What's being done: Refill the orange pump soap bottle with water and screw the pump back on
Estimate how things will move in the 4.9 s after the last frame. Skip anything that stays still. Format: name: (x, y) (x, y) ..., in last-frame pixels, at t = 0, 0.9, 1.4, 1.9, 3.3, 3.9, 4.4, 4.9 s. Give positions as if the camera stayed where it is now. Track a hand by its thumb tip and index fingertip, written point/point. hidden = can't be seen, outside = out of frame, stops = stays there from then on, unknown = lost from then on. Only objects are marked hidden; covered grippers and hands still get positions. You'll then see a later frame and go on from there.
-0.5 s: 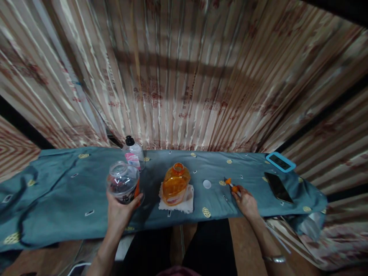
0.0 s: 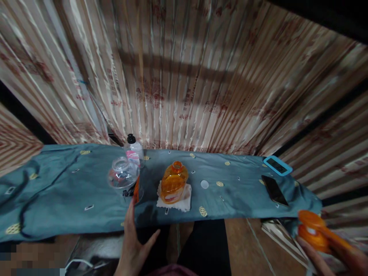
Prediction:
orange pump with tube: (240, 185) (290, 157) (198, 146) (178, 163) stops
left hand: (155, 224)/(132, 201) (179, 187)/(160, 163) (181, 185)/(172, 167) stops

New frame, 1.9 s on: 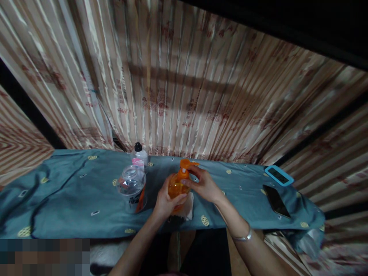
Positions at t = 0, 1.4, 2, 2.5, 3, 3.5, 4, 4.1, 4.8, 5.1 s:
white wiping cloth: (186, 209) (186, 209) (186, 209) (186, 209) (186, 209) (186, 209) (186, 209) (186, 209) (198, 210) (198, 190)
right hand: (180, 180)/(180, 170) (178, 184)/(180, 176) (177, 181)/(180, 175) (177, 179)/(181, 174) (176, 180)/(183, 172) (178, 179)/(181, 175) (191, 177)/(187, 170) (195, 182)/(191, 177) (201, 202)/(200, 200) (197, 187)/(194, 178)

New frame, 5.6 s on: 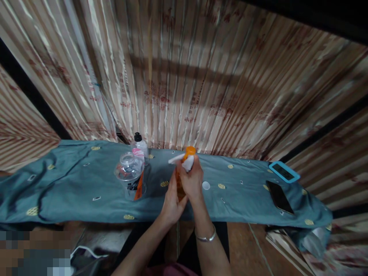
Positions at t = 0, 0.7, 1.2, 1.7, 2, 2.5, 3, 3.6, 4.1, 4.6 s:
orange soap bottle: (181, 183) (185, 182) (184, 175) (184, 180) (187, 180) (187, 179) (185, 176) (185, 181) (185, 181) (187, 177)
orange pump with tube: (189, 154) (191, 162) (188, 160) (192, 160) (191, 159) (193, 161) (191, 160) stops
white wiping cloth: (184, 162) (198, 175) (193, 176) (194, 172) (197, 184) (200, 173) (195, 175) (201, 204) (189, 192) (179, 182)
left hand: (187, 193)/(177, 170) (182, 172)/(182, 160) (178, 174)/(177, 162) (177, 175)/(177, 164) (178, 176)/(176, 165) (181, 184)/(175, 168) (179, 184)/(173, 169) (174, 205)/(168, 185) unknown
right hand: (178, 163)/(186, 158) (186, 177)/(193, 162) (186, 186)/(196, 165) (188, 174)/(195, 163) (191, 185)/(194, 179) (195, 177)/(196, 167) (183, 185)/(200, 175) (196, 215)/(192, 210) (202, 194)/(202, 180) (198, 175)/(191, 169)

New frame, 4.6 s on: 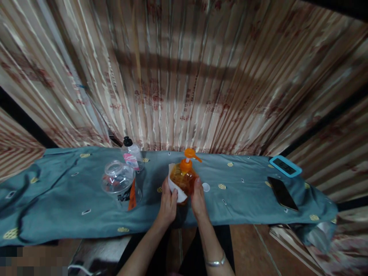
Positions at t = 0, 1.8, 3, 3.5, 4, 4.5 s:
orange soap bottle: (185, 181) (185, 182) (200, 156) stops
orange pump with tube: (188, 159) (191, 153) (209, 134) stops
white wiping cloth: (175, 188) hidden (172, 205) stops
right hand: (196, 179)/(189, 172) (182, 181)/(190, 170) (202, 156)/(204, 146) (203, 160)/(203, 150) (205, 160)/(204, 148) (208, 165)/(212, 159)

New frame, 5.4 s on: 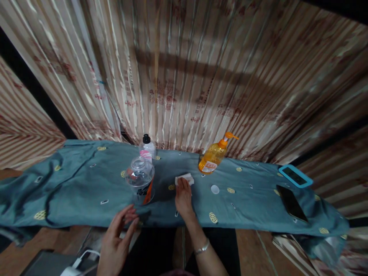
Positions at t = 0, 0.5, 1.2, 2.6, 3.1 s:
large clear water bottle: (141, 182) (140, 183) (140, 181) hidden (132, 183)
white wiping cloth: (184, 180) (187, 201) (165, 206) (202, 201) (195, 192)
left hand: (137, 219)/(132, 206) (153, 194)/(125, 176) (149, 189)/(130, 173) unknown
right hand: (178, 187)/(176, 180) (187, 216)/(182, 204) (165, 225)/(156, 213) (200, 207)/(201, 196) (193, 201)/(191, 191)

